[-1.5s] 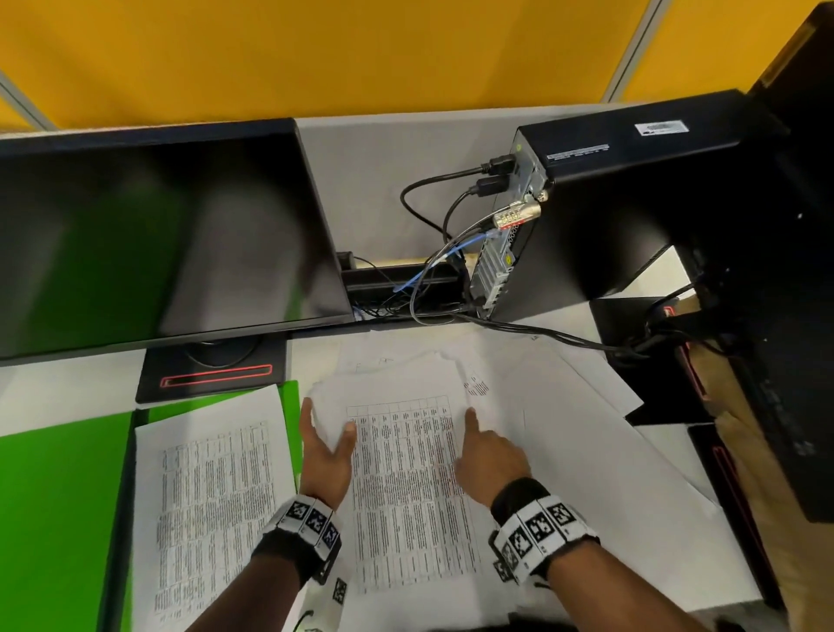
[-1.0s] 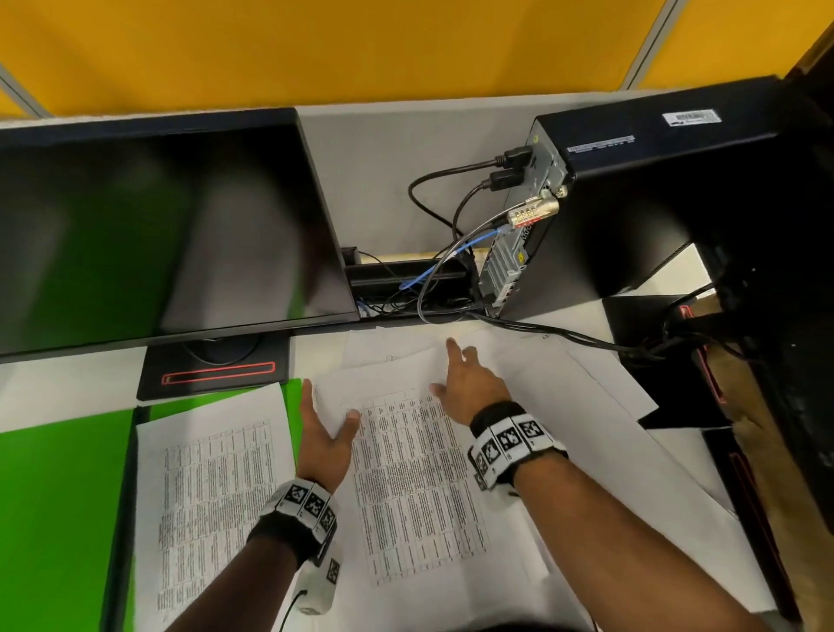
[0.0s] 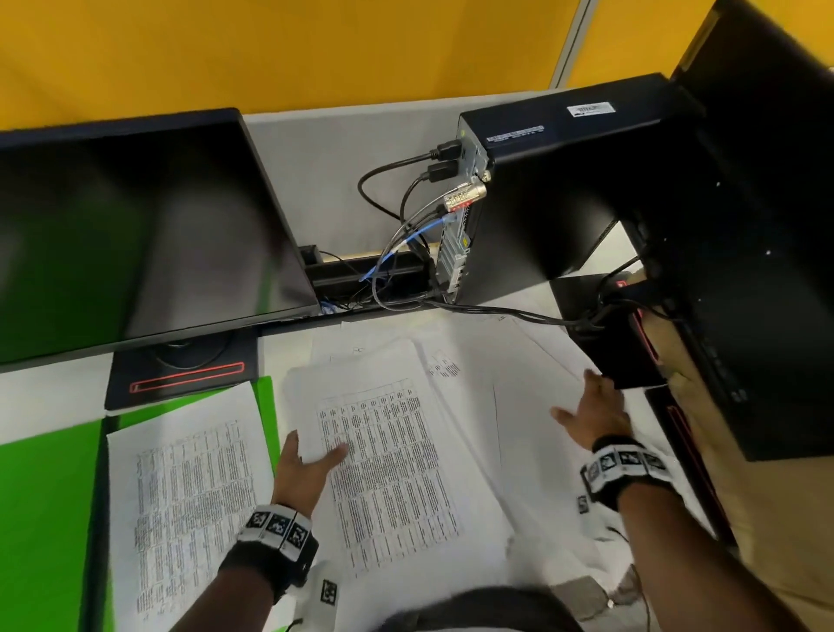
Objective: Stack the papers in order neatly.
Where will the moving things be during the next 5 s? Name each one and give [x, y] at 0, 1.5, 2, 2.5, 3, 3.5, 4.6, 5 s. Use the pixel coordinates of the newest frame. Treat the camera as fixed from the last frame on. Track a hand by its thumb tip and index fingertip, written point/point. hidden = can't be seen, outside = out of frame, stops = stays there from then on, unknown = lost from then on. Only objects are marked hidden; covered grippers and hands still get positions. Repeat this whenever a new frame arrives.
main stack of printed papers: [391, 476] [306, 506] [277, 517] [270, 514] [265, 524] [256, 533] [298, 502] [296, 501]
bunch of blank-sided white sheets: [547, 456] [587, 432] [357, 488] [343, 491] [329, 506] [346, 504] [529, 458] [530, 456]
left hand: [347, 446]/[321, 426] [252, 485]/[221, 467] [239, 493]/[205, 480] [236, 499]/[203, 488] [232, 507]/[199, 492] [205, 523]/[165, 506] [245, 489]/[212, 474] [247, 488]/[211, 476]
right hand: [554, 405]/[591, 370] [629, 362]/[622, 343] [399, 418]/[397, 386] [367, 435]/[374, 388] [357, 451]/[354, 387] [405, 432]/[391, 394] [537, 411]/[575, 371] [543, 408]/[551, 358]

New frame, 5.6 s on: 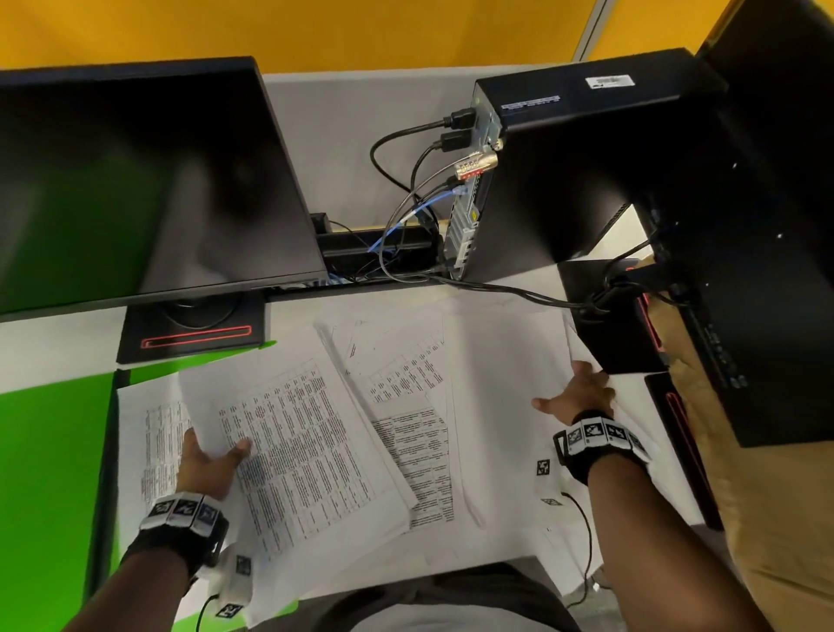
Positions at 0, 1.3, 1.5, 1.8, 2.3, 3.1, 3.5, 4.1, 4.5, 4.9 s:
bunch of blank-sided white sheets: [515, 424] [527, 430] [528, 443] [528, 444] [510, 447] [503, 454] [427, 358] [320, 450] hidden hidden
left hand: [248, 446]/[217, 433] [249, 444]/[215, 432] [249, 445]/[215, 432] [248, 447]/[215, 433] [252, 443]/[221, 432] [248, 444]/[216, 430] [249, 442]/[217, 431] [230, 426]/[211, 421] [220, 386]/[174, 367] [222, 374]/[194, 352]
right hand: [538, 406]/[582, 370] [571, 388]/[587, 369] [582, 406]/[592, 390] [586, 400]/[588, 384] [546, 403]/[581, 397] [542, 412]/[561, 389] [500, 329]/[498, 297] [353, 385]/[365, 351] [323, 406]/[343, 358] [317, 391]/[331, 344]

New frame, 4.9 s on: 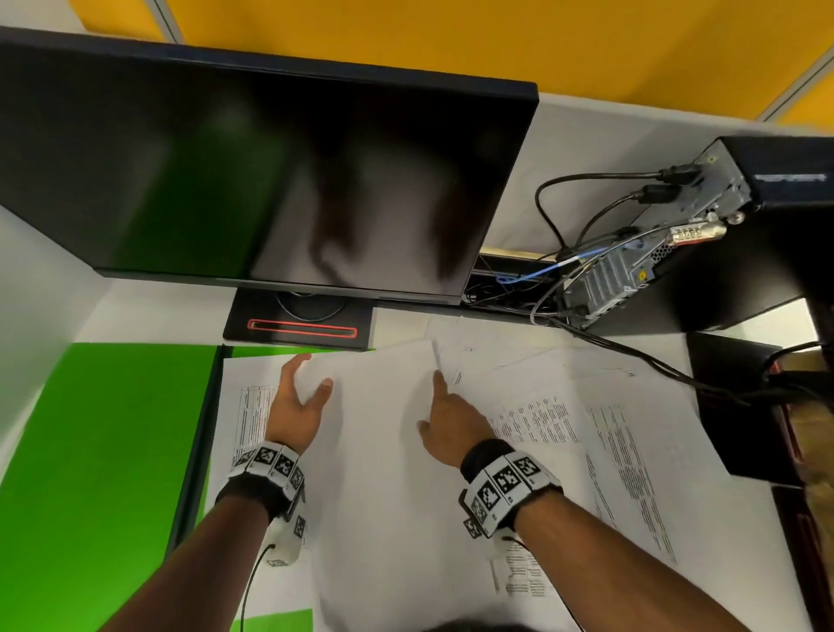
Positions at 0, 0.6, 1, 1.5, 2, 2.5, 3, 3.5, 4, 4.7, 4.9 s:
main stack of printed papers: [391, 485] [397, 490] [394, 489] [377, 489] [347, 501] [346, 494] [344, 493] [344, 495] [353, 499] [325, 509] [363, 495]
bunch of sheets with one printed table: [521, 560] [521, 560] [521, 560] [525, 539] [541, 482] [523, 486] [579, 496] [568, 495] [581, 480] [397, 480] hidden
left hand: [329, 378]/[308, 350] [330, 380]/[323, 368] [334, 424]/[314, 409] [325, 451]/[310, 416] [297, 458]/[279, 428] [299, 460]/[267, 432] [298, 459]/[266, 434] [295, 460]/[266, 436] [296, 460]/[265, 437] [293, 454]/[267, 437] [279, 436]/[264, 430]
right hand: [420, 418]/[438, 370] [404, 377]/[410, 346] [496, 427]/[483, 394] [496, 469]/[486, 440] [599, 469]/[609, 435] [552, 466]/[609, 443] [634, 473]/[671, 455] [598, 479]/[660, 458] [636, 444]/[635, 418] [438, 422]/[440, 396] [405, 431]/[424, 395]

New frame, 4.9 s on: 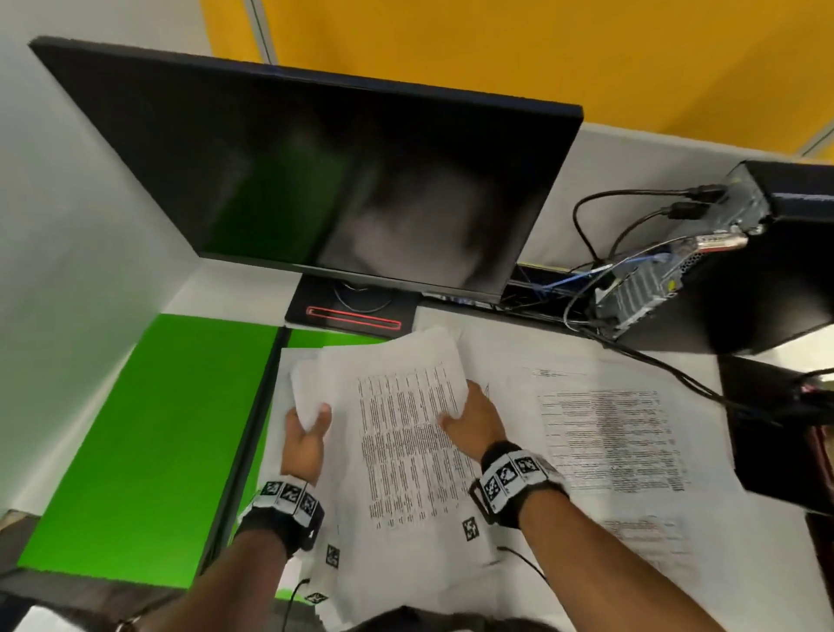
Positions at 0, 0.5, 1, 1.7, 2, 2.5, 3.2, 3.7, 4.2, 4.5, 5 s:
bunch of sheets with two printed tables: [610, 463] [610, 463] [610, 463] [610, 463] [610, 463] [610, 463] [610, 463] [610, 463] [610, 463] [606, 484] [601, 488]
left hand: [328, 406]/[314, 402] [333, 393]/[306, 373] [337, 368]/[324, 348] [342, 371]/[336, 364] [342, 374]/[336, 365] [345, 374]/[322, 355] [330, 387]/[296, 370] [339, 405]/[304, 398] [351, 439]/[332, 410] [353, 442]/[317, 415] [351, 442]/[316, 408]
right hand: [440, 414]/[459, 386] [427, 400]/[447, 369] [399, 361]/[401, 332] [401, 362]/[409, 345] [420, 351]/[419, 346] [418, 373]/[432, 334] [451, 400]/[447, 403] [445, 428]/[456, 416] [536, 400]/[517, 383] [596, 417]/[581, 351] [583, 420]/[584, 357]

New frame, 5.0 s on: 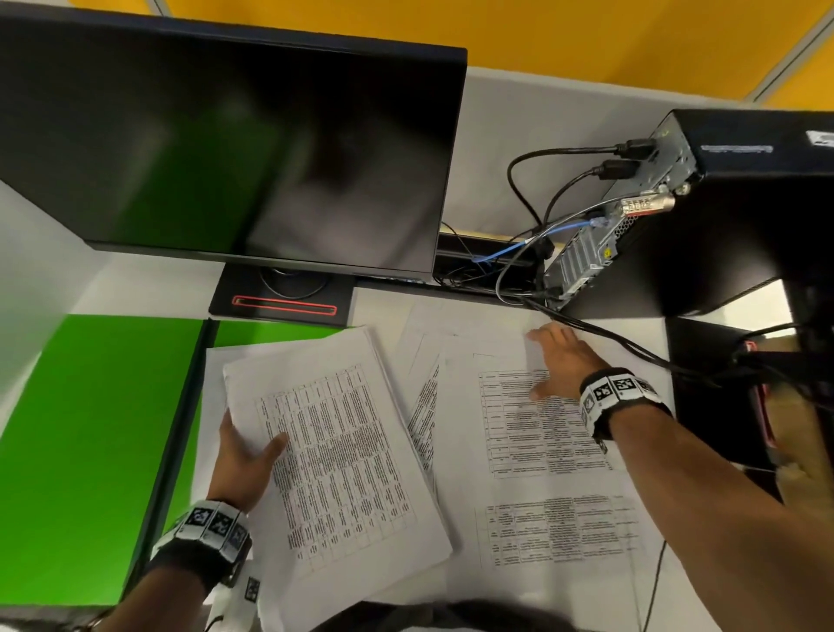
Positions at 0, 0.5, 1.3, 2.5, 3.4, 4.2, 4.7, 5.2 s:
main stack of printed papers: [335, 469] [334, 468] [331, 469] [323, 467] [325, 466] [338, 474] [297, 479] [321, 459]
bunch of sheets with two printed tables: [545, 463] [543, 472] [538, 511] [546, 524] [556, 530] [497, 354] [351, 453] hidden
left hand: [284, 438]/[245, 405] [284, 439]/[239, 400] [282, 440]/[238, 404] [284, 439]/[236, 406] [283, 439]/[237, 405] [270, 424]/[239, 401] [250, 420]/[222, 404] [275, 414]/[225, 393]
right hand: [528, 395]/[530, 329] [536, 400]/[529, 365] [533, 475]/[515, 411] [544, 490]/[531, 416] [563, 492]/[550, 431] [568, 352]/[570, 310] [382, 431]/[407, 391] [369, 421]/[392, 364]

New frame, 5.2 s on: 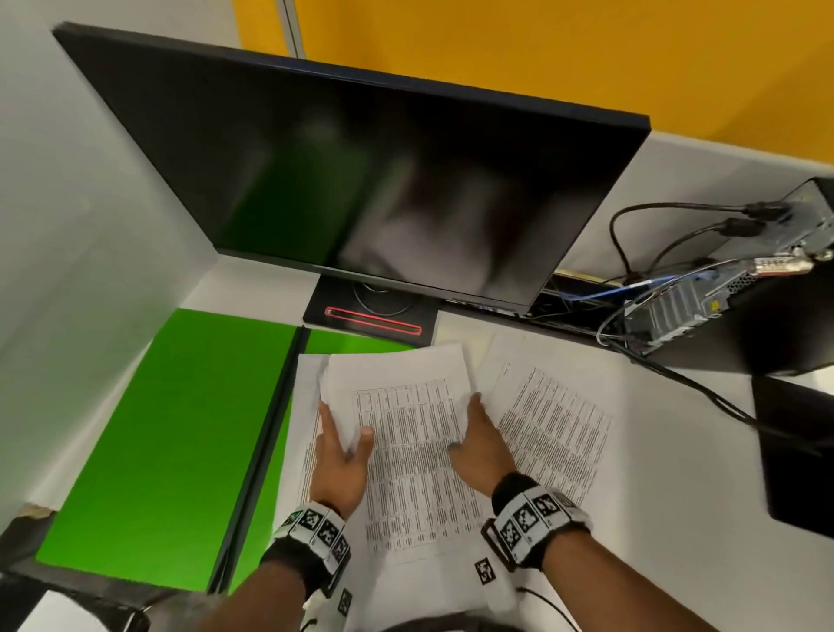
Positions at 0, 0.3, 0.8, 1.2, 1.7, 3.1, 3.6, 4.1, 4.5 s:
main stack of printed papers: [407, 476] [412, 473] [419, 477] [417, 480] [417, 489] [409, 479] [419, 474] stops
left hand: [370, 426]/[321, 399] [366, 439]/[344, 418] [375, 448]/[343, 415] [374, 451]/[342, 416] [375, 456]/[353, 423] [351, 427]/[339, 418] [344, 440]/[337, 418] [351, 396]/[317, 364] [353, 376]/[346, 370]
right hand: [454, 444]/[477, 390] [449, 441]/[477, 398] [555, 457]/[628, 482] [581, 439]/[596, 459] [568, 462]/[581, 451] [450, 455]/[497, 397] [480, 458]/[481, 390] [442, 378]/[450, 335] [429, 376]/[441, 352]

